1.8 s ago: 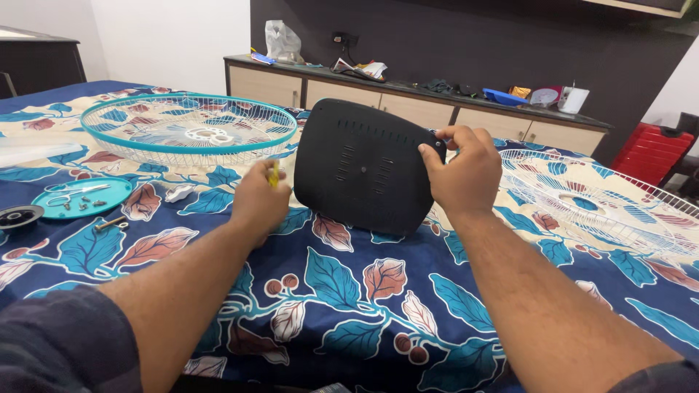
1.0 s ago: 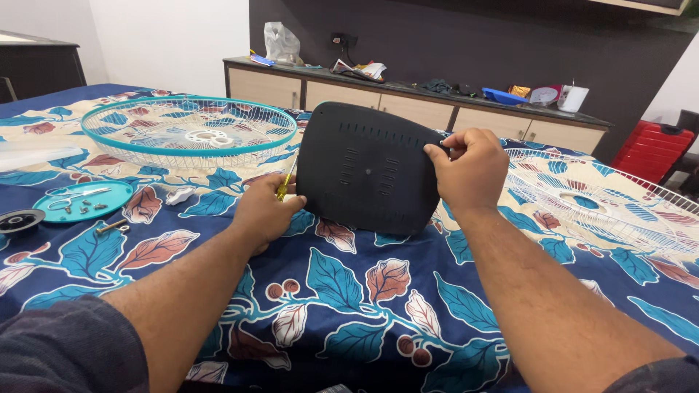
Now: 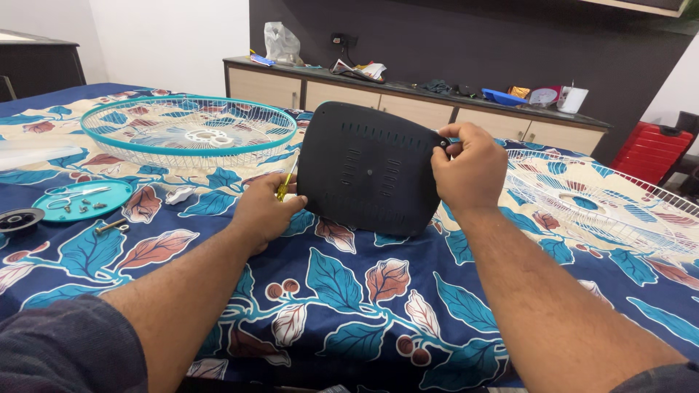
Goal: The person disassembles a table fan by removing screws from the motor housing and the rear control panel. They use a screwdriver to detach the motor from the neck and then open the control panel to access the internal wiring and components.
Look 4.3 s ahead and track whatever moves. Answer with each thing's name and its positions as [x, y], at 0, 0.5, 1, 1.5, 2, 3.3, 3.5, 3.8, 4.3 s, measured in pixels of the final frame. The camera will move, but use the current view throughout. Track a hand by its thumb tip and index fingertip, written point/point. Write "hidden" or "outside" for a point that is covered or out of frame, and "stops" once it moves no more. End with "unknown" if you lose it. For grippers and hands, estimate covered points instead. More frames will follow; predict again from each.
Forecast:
yellow-handled screwdriver: [286, 183] [286, 183] [287, 183] [284, 184] [350, 214] [128, 196] [147, 170] [255, 165] [278, 179]
left hand: [303, 201]/[296, 182] [304, 201]/[296, 182] [303, 201]/[295, 183] [300, 197]/[291, 187] [359, 232]/[355, 216] [134, 203]/[121, 196] [158, 178]/[149, 173] [274, 167]/[281, 176] [297, 182]/[298, 189]
right hand: [438, 148]/[443, 136] [442, 146]/[444, 142] [431, 145]/[438, 141] [369, 214]/[370, 218] [360, 219]/[358, 224] [358, 225]/[360, 230] [398, 201]/[405, 205] [417, 201]/[443, 201] [400, 209]/[441, 199]

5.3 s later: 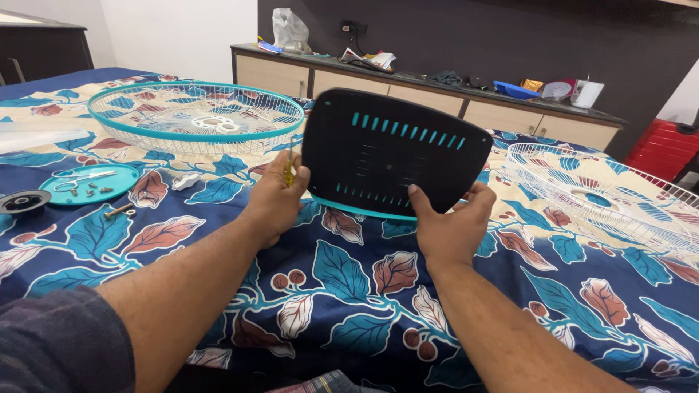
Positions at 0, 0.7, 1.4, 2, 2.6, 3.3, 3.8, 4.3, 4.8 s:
yellow-handled screwdriver: [288, 170] [269, 162] [283, 165] [284, 165] [317, 211] [399, 202] [358, 212] [353, 227] [355, 226]
black vented base cover: [390, 158] [534, 158] [499, 189] [494, 191] [498, 196] stops
teal table fan body: [366, 211] [366, 211] [366, 211] [366, 211] [366, 211] [385, 155] [396, 158] stops
left hand: [306, 168]/[306, 167] [287, 156]/[291, 163] [299, 160]/[302, 173] [300, 161]/[304, 172] [323, 172]/[327, 190] [325, 192]/[293, 160] [333, 193]/[316, 180] [338, 192]/[321, 191] [338, 192]/[321, 191]
right hand: [413, 190]/[464, 188] [520, 206]/[490, 194] [477, 199]/[465, 201] [510, 212]/[486, 204] [403, 196]/[406, 210] [392, 206]/[388, 202] [356, 203]/[346, 210] [359, 216]/[342, 216] [355, 216]/[342, 216]

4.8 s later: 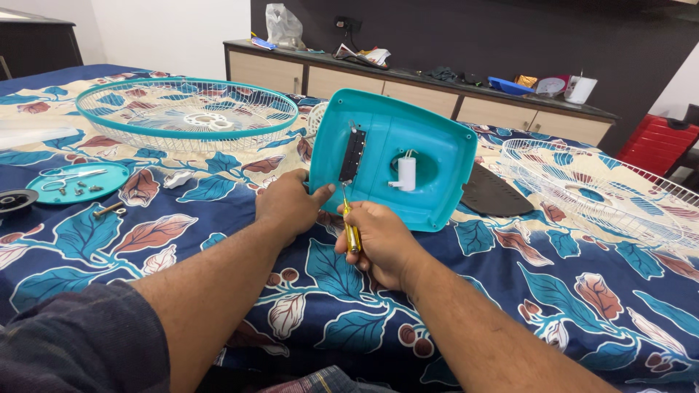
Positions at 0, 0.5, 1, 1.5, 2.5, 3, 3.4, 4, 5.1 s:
yellow-handled screwdriver: [349, 224] [354, 218] [353, 219] [362, 213] [361, 214] [355, 201] [364, 226] [356, 215] [361, 211]
teal table fan body: [392, 159] [392, 159] [392, 160] [396, 162] [391, 157] [393, 158] [395, 157] [405, 156] [407, 156]
left hand: [333, 190]/[316, 189] [333, 190]/[316, 190] [334, 190]/[316, 190] [330, 200]/[312, 192] [329, 201]/[311, 190] [330, 203]/[314, 191] [335, 199]/[314, 191] [350, 237]/[332, 155] [348, 204]/[318, 160]
right hand: [349, 213]/[337, 214] [357, 210]/[342, 210] [358, 210]/[343, 210] [357, 200]/[352, 207] [358, 193]/[344, 215] [348, 210]/[353, 228] [341, 206]/[350, 228] [347, 191]/[350, 215] [367, 207]/[347, 210]

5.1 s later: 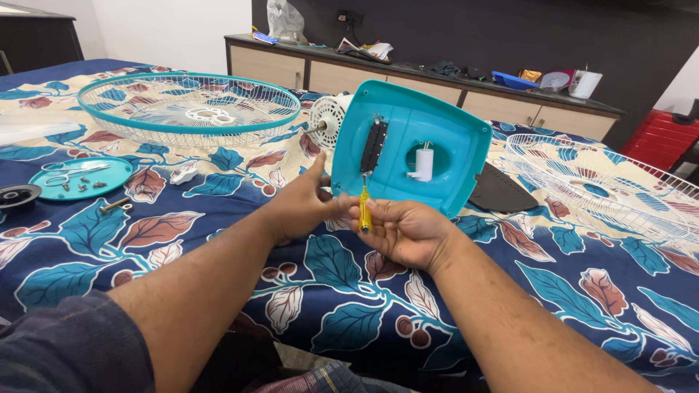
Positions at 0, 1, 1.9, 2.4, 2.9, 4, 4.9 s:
left hand: [351, 198]/[321, 153] [362, 235]/[312, 144] [340, 176]/[313, 157] [329, 186]/[321, 166] [329, 191]/[325, 166] stops
right hand: [370, 201]/[350, 204] [355, 191]/[347, 203] [360, 194]/[349, 205] [346, 208]/[359, 211] [360, 186]/[342, 197] [362, 201]/[367, 206] [369, 196]/[349, 205]

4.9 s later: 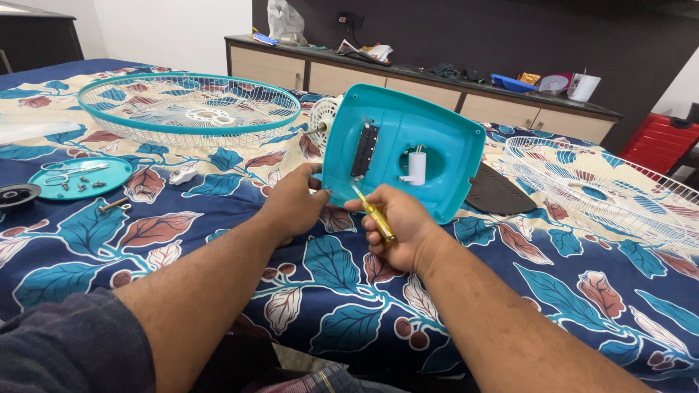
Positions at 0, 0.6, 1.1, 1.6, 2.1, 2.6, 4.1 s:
yellow-handled screwdriver: [374, 214] [370, 214] [366, 211] [365, 208] [369, 205] [362, 212] [361, 201]
left hand: [326, 195]/[324, 170] [327, 195]/[324, 170] [340, 189]/[327, 174] [361, 240]/[324, 156] [366, 229]/[316, 153] [370, 243]/[326, 141] [362, 235]/[326, 144]
right hand: [369, 197]/[349, 206] [369, 198]/[353, 205] [362, 187]/[359, 201] [361, 181]/[359, 200] [376, 183]/[355, 198] [361, 186]/[350, 197] [370, 196]/[344, 200]

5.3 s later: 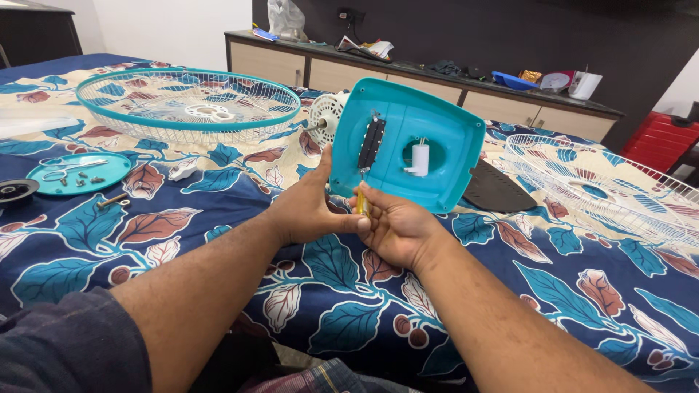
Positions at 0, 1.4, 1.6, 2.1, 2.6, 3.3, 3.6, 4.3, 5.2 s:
yellow-handled screwdriver: [362, 201] [362, 196] [363, 194] [362, 196] [365, 194] [464, 176] [464, 184] [448, 192] [453, 191]
teal table fan body: [406, 145] [404, 146] [405, 146] [407, 145] [407, 146] [406, 145] [406, 145] [390, 146] [388, 147]
left hand: [366, 229]/[325, 142] [365, 228]/[322, 146] [365, 227]/[321, 147] [366, 227]/[324, 147] [366, 226]/[323, 148] [362, 213]/[313, 147] [359, 205]/[317, 147] [345, 177]/[332, 170] [246, 162]/[237, 158]
right hand: [367, 182]/[357, 191] [372, 183]/[354, 191] [377, 179]/[354, 192] [370, 180]/[351, 192] [372, 177]/[348, 193] [436, 173]/[447, 175] [446, 192]/[466, 192] [435, 199]/[453, 197] [432, 195]/[464, 188]

